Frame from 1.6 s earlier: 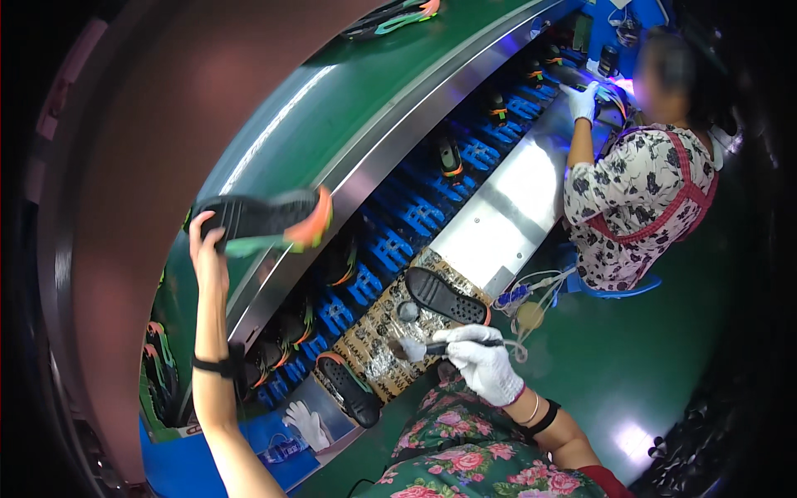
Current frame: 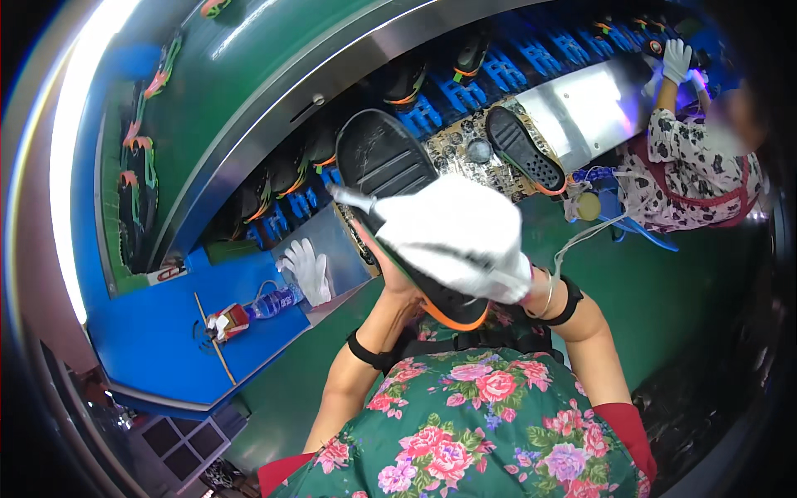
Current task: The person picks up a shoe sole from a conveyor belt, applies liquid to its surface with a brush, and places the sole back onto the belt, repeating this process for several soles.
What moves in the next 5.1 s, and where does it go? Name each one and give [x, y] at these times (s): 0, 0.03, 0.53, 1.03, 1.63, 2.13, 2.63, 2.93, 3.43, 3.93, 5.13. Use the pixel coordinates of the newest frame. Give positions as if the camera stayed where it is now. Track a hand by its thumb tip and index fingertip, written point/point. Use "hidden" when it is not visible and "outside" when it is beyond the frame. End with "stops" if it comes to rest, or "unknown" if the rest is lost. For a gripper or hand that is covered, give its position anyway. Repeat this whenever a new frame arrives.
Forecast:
black shoe sole with orange heel: [396, 187] [404, 223] [392, 191] [389, 188] [379, 194] [364, 175] [349, 170] [346, 161] [339, 153] [346, 146] [378, 164]
glue brush with feed tube: [392, 214] [403, 197] [414, 200] [425, 227] [427, 253] [423, 247] [435, 241] [440, 246] [433, 256] [426, 256] [442, 265]
left hand: [352, 223]/[414, 187] [348, 227]/[407, 189] [355, 220]/[417, 194] [351, 212]/[417, 192] [330, 203]/[414, 185] [300, 197]/[401, 175] [278, 203]/[386, 164] [277, 193]/[388, 162] [267, 197]/[384, 157] [269, 185]/[387, 152] [289, 171]/[407, 167]
right hand: [422, 233]/[405, 211] [430, 231]/[414, 205] [424, 241]/[408, 218] [439, 248]/[422, 231] [434, 271]/[421, 255] [428, 277]/[415, 263] [446, 258]/[439, 244] [449, 261]/[443, 248] [444, 271]/[440, 259] [435, 285]/[426, 271] [450, 286]/[441, 273]

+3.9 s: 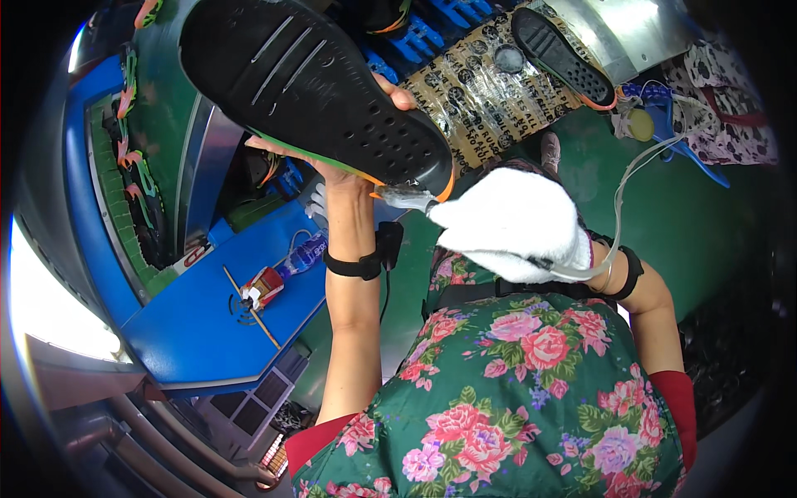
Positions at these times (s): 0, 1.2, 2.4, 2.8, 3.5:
black shoe sole with orange heel: [318, 93] [362, 103] [428, 133] [425, 128] [427, 96]
glue brush with feed tube: [442, 212] [464, 222] [482, 149] [485, 171] [388, 144]
left hand: [244, 164]/[371, 86] [258, 143]/[401, 99] [408, 136]/[445, 116] [374, 168]/[408, 133] [398, 153]/[456, 116]
right hand: [459, 245]/[442, 235] [478, 245]/[463, 234] [489, 155]/[473, 141] [490, 192]/[477, 182] [435, 196]/[387, 174]

